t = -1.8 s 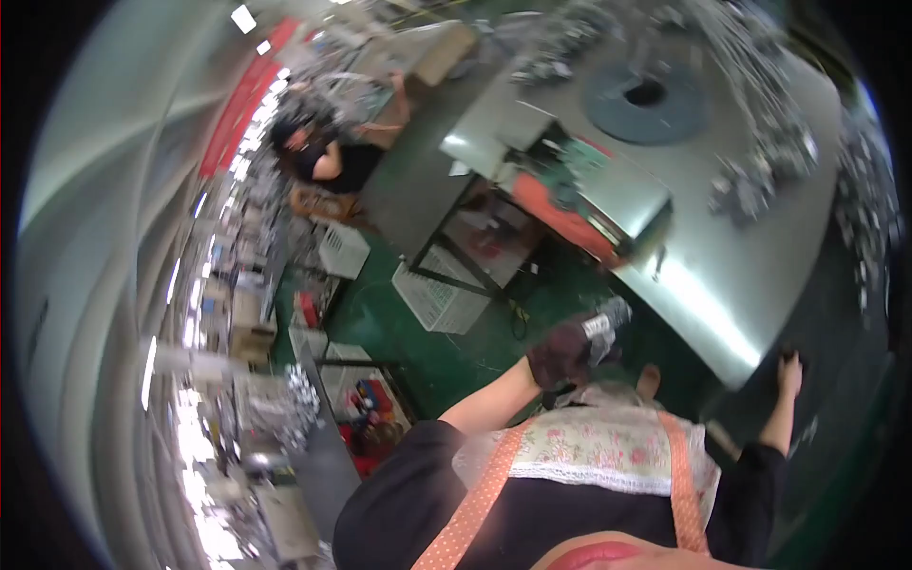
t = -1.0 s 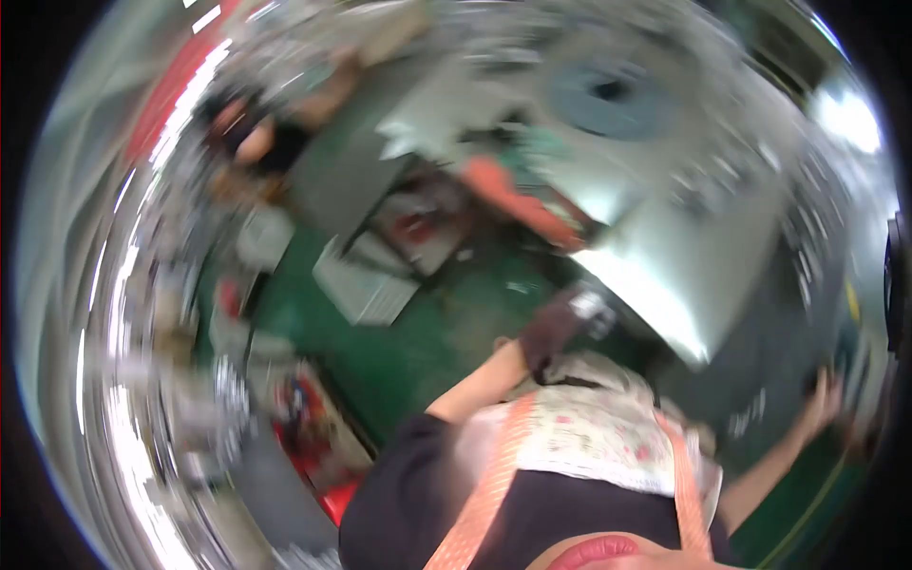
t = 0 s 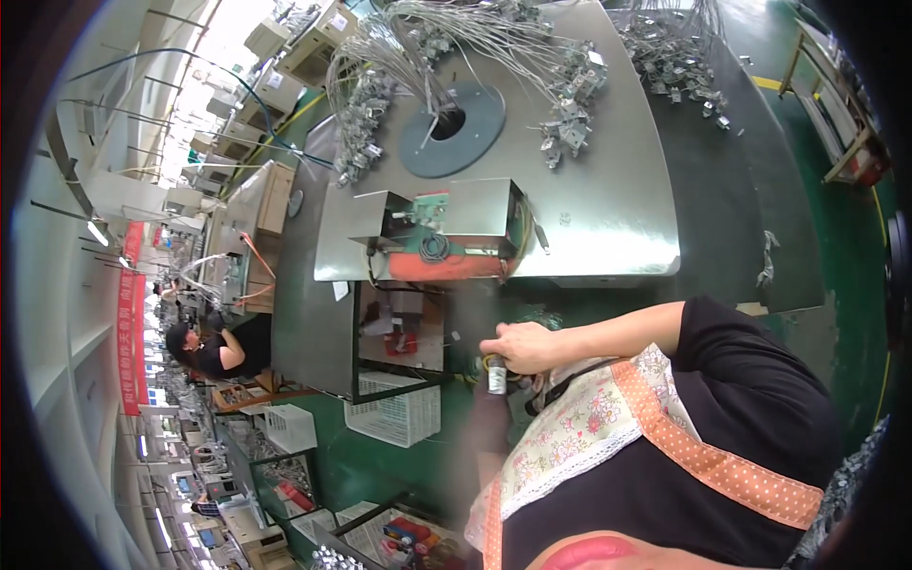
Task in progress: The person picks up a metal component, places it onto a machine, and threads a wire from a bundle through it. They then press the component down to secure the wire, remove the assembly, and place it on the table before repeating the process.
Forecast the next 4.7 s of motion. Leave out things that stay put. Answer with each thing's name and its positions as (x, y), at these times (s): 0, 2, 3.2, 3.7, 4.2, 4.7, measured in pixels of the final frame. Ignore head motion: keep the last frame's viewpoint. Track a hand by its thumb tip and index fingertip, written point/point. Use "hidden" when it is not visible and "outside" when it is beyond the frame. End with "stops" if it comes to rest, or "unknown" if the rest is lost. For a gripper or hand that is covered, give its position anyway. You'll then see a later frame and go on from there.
left hand: (498, 375)/(504, 364) (481, 398)/(475, 393) (430, 286)/(439, 295) (334, 236)/(332, 218) (369, 223)/(372, 212) (384, 208)/(388, 182)
right hand: (501, 363)/(488, 352) (399, 389)/(392, 389) (345, 255)/(332, 251) (358, 256)/(354, 224) (379, 245)/(384, 229) (326, 239)/(342, 202)

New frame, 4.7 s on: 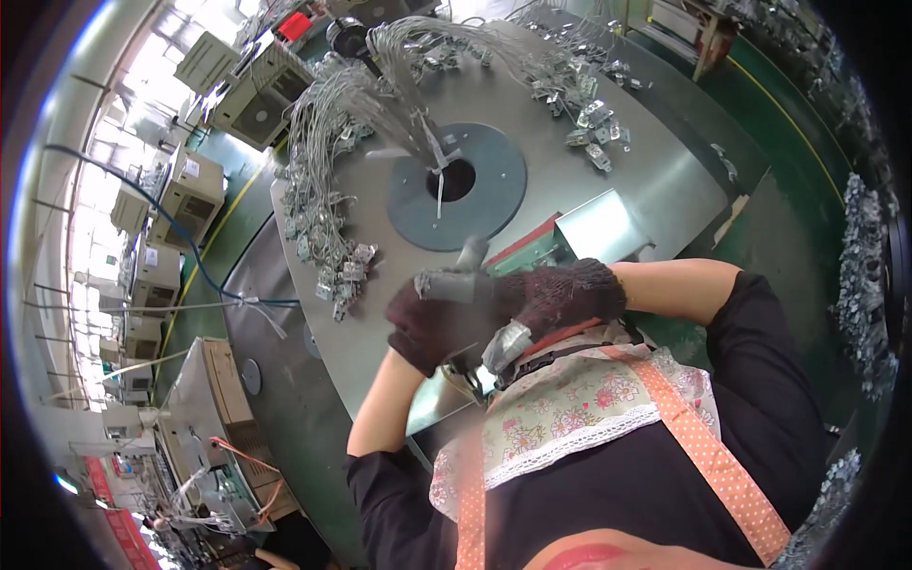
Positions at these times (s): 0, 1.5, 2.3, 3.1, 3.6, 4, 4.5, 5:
bundle of grey wires with metal ends: (392, 85) (392, 85) (379, 97) (393, 89) (423, 53) (413, 66) (383, 84) (392, 84)
metal latch component with wire: hidden hidden hidden hidden hidden (615, 126) (658, 132) (616, 189)
left hand: (479, 293)/(468, 258) (582, 277)/(577, 272) (336, 225)/(305, 234) (304, 262)/(286, 253) (402, 74)/(383, 5) (392, 60)/(401, 48) (352, 74)/(375, 40) (356, 62)/(371, 37)
right hand: (500, 362)/(444, 308) (529, 285)/(477, 276) (422, 65)/(417, 49) (483, 74)/(460, 36) (581, 167)/(583, 149) (590, 169)/(587, 161) (664, 148)/(633, 113) (610, 232)/(581, 159)

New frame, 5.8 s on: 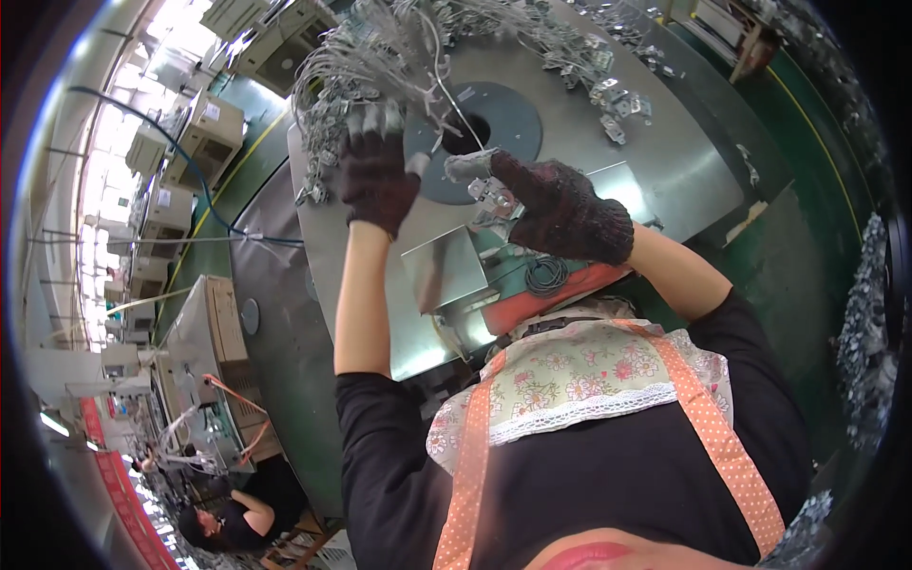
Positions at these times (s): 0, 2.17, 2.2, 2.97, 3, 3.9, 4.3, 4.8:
metal latch component with wire: (492, 197) (436, 215) (439, 215) (449, 163) (450, 163) (514, 208) (518, 208) (501, 209)
left hand: (418, 158)/(397, 106) (451, 246)/(445, 226) (451, 245)/(445, 225) (455, 232)/(443, 228) (456, 232)/(442, 228) (455, 232)/(441, 223) (477, 238)/(443, 206) (525, 241)/(484, 186)
right hand: (503, 229)/(473, 167) (446, 247)/(407, 190) (448, 244)/(408, 187) (480, 201)/(430, 124) (478, 200)/(428, 124) (540, 237)/(506, 189) (531, 228)/(511, 205) (511, 220)/(493, 209)

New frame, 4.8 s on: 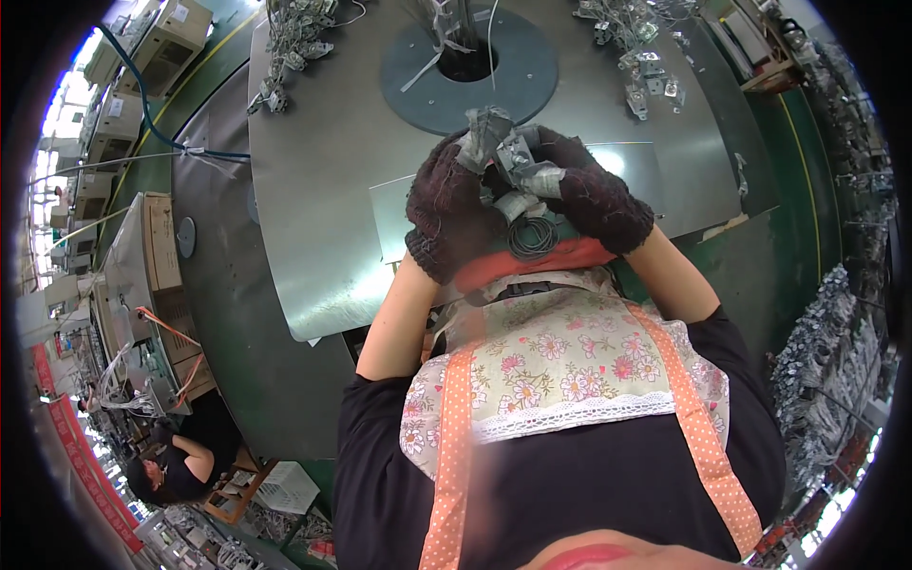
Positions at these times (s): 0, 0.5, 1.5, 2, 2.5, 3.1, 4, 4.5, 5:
metal latch component with wire: (514, 157) (515, 158) (522, 188) (518, 185) (514, 184) (514, 186) (507, 190) stops
metal latch component with wire: hidden hidden hidden hidden hidden (637, 104) (629, 104) (746, 145) (682, 139)
left hand: (531, 200)/(503, 125) (528, 199)/(505, 125) (442, 163)/(415, 133) (463, 167)/(448, 139) (525, 201)/(528, 180) (523, 201)/(514, 169) (519, 198)/(514, 163) (519, 199)/(516, 163) (516, 201)/(509, 166)
right hand: (528, 175)/(499, 153) (535, 174)/(501, 148) (548, 193)/(529, 175) (538, 197)/(525, 177) (528, 211)/(514, 171) (664, 107)/(664, 80) (625, 117)/(620, 96) (753, 149)/(736, 120) (723, 139)/(665, 102)

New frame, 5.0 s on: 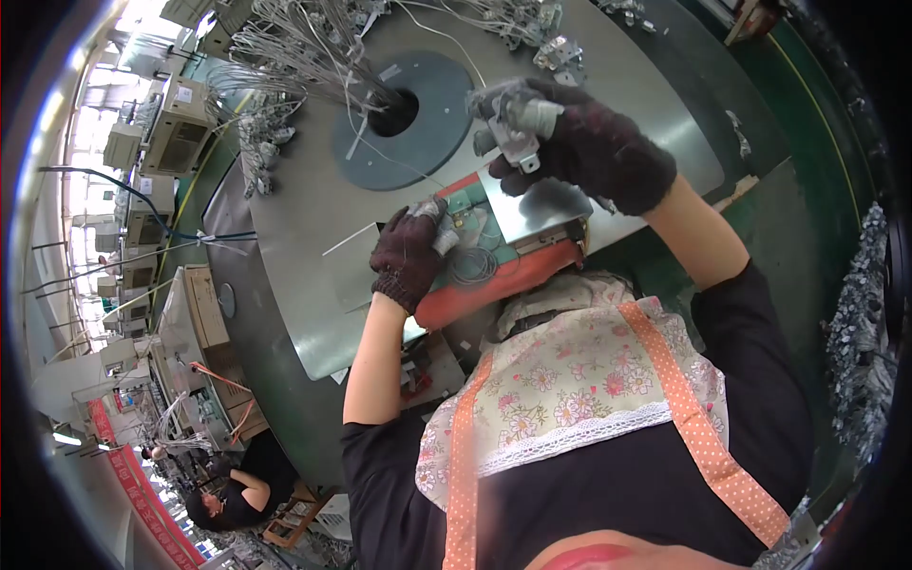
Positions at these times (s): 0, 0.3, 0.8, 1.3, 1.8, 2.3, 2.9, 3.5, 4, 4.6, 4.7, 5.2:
metal latch component with wire: (447, 225) (447, 221) (463, 205) (467, 200) (371, 202) (377, 214) stops
metal latch component with wire: (513, 138) (507, 145) (539, 197) (539, 161) (447, 228) (441, 227) (457, 225) stops
metal latch component with wire: hidden hidden hidden hidden hidden hidden (568, 97) (660, 64) (612, 171) (500, 166) (492, 171) (492, 156)
left hand: (452, 237)/(438, 206) (454, 234)/(440, 205) (475, 225)/(453, 208) (447, 212)/(445, 183) (369, 207)/(365, 192) (440, 239)/(438, 213) (460, 238)/(444, 208) (455, 236)/(442, 207) stops
right hand: (559, 113)/(493, 105) (538, 126)/(474, 109) (529, 207)/(510, 178) (530, 186)/(515, 146) (471, 227)/(455, 220) (464, 249)/(440, 195) (573, 108)/(558, 83) (662, 91)/(647, 73) (628, 145)/(585, 130) (505, 125)/(470, 136) (502, 130)/(461, 141) (499, 168)/(475, 133)

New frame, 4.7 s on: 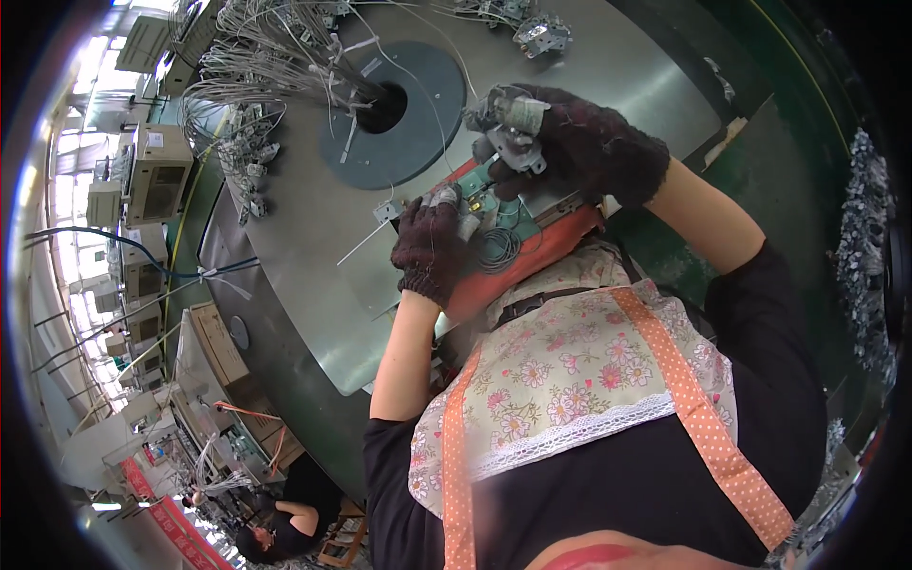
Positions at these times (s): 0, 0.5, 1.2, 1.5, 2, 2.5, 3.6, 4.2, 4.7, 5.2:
metal latch component with wire: (386, 211) (386, 211) (386, 211) (386, 211) (386, 211) (386, 211) (386, 211) (392, 198) (425, 184) (425, 184)
metal latch component with wire: (467, 209) (468, 210) (467, 209) (468, 210) (469, 210) (467, 209) (470, 211) (376, 184) (385, 193) (397, 205)
metal latch component with wire: (514, 145) (515, 129) (508, 126) (504, 138) (508, 141) (508, 143) (554, 154) (469, 211) stops
left hand: (470, 217)/(453, 191) (471, 215)/(452, 190) (474, 217)/(452, 189) (474, 217)/(454, 191) (472, 215)/(454, 191) (474, 216)/(456, 190) (487, 224)/(463, 192) (389, 185)/(382, 167) (398, 186)/(388, 168) (469, 225)/(462, 203)
right hand: (522, 101)/(473, 119) (529, 140)/(490, 109) (572, 137)/(486, 101) (564, 153)/(479, 107) (533, 170)/(482, 111) (558, 162)/(488, 109) (561, 189)/(531, 137) (491, 206)/(466, 201) (478, 212)/(463, 201) (482, 223)/(459, 201)

